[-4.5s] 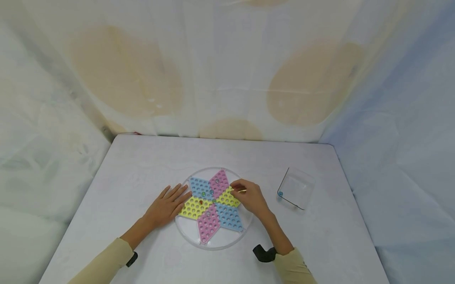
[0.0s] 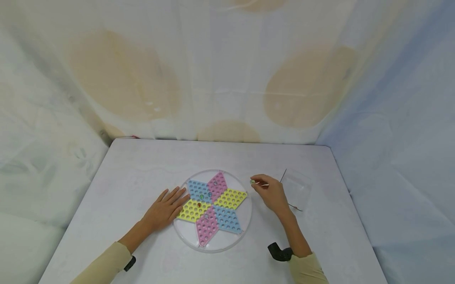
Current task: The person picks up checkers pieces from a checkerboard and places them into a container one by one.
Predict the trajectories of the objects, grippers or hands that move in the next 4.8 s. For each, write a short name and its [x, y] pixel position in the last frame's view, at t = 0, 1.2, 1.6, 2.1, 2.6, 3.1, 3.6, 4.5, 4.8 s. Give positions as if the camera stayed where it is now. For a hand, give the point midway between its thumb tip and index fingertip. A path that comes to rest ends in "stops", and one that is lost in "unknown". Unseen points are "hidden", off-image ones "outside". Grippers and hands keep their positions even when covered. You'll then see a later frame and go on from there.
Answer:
pale yellow glass marble: [252, 182] [280, 183] [286, 187] [287, 192] [284, 195] [283, 196] [283, 197] hidden hidden
right hand: [255, 182] [283, 183] [290, 186] [290, 192] [288, 195] stops

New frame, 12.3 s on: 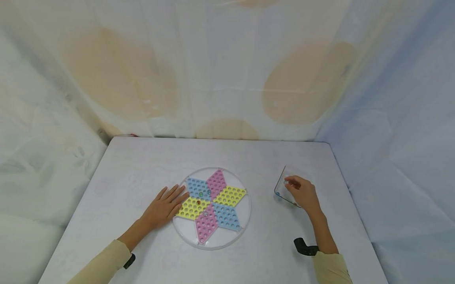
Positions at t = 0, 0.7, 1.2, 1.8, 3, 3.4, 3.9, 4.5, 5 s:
clear whitish glass marble: [287, 183] [284, 187] [281, 188] stops
right hand: [290, 183] [287, 188] [285, 189] [284, 189] [284, 188] [286, 179] [278, 175] [257, 176] unknown

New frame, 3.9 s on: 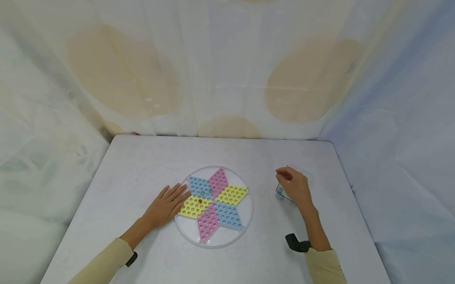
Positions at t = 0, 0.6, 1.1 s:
right hand: [280, 174] [259, 175] unknown

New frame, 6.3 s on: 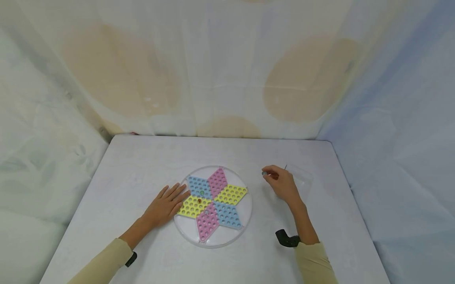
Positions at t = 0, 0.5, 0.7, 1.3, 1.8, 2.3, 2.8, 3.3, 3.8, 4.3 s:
blue glass marble: [264, 174] [280, 179] [285, 182] [286, 189] [285, 190] [284, 191] [284, 191] [283, 192] [283, 193] hidden
right hand: [266, 173] [283, 179] [288, 181] [290, 190] [288, 191] [288, 191] [287, 192] [287, 192] [289, 188] unknown

